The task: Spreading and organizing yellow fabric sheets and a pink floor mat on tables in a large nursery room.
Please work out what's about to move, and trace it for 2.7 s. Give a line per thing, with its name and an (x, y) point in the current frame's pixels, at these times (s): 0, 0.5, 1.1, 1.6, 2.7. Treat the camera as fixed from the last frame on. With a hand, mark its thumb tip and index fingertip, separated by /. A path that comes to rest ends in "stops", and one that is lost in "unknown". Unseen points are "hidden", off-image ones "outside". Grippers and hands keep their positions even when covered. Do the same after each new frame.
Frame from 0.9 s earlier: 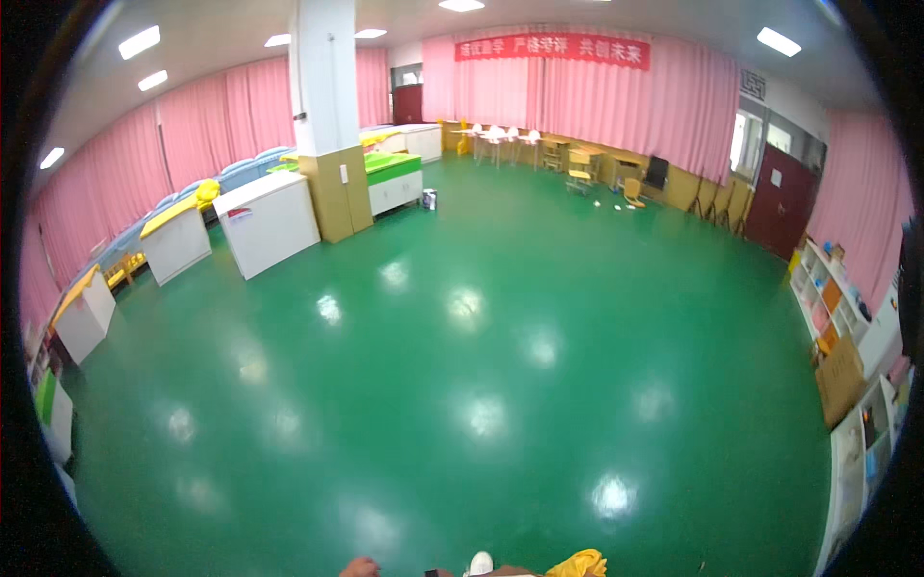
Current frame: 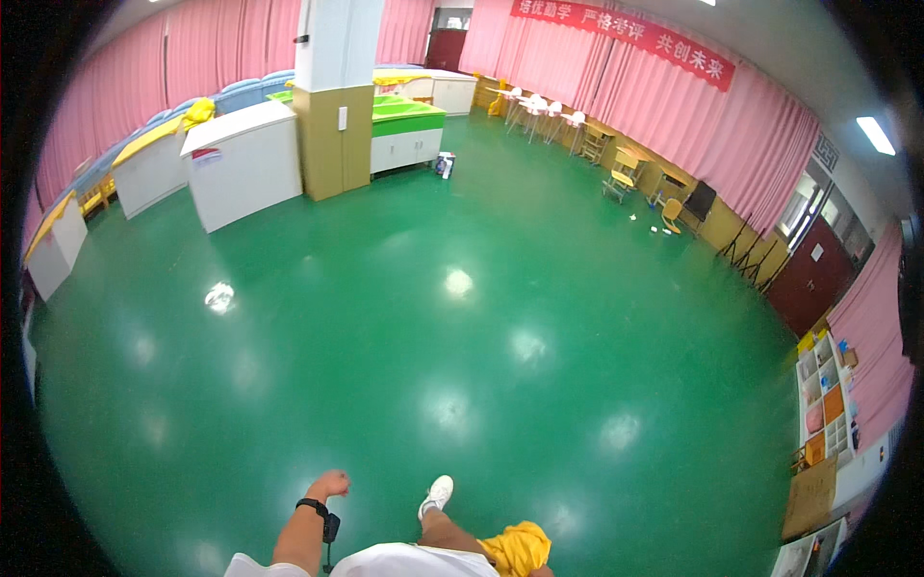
yellow fabric sheet: (517, 548) (544, 438) (530, 335) (549, 293) (543, 214)
left hand: (346, 485)/(345, 490) (362, 425)/(362, 432) (421, 262)/(420, 266) (436, 245)/(435, 248) (469, 174)/(469, 177)
right hand: (522, 555)/(527, 545) (552, 439)/(557, 440) (541, 342)/(543, 346) (558, 292)/(560, 297) (548, 213)/(550, 218)

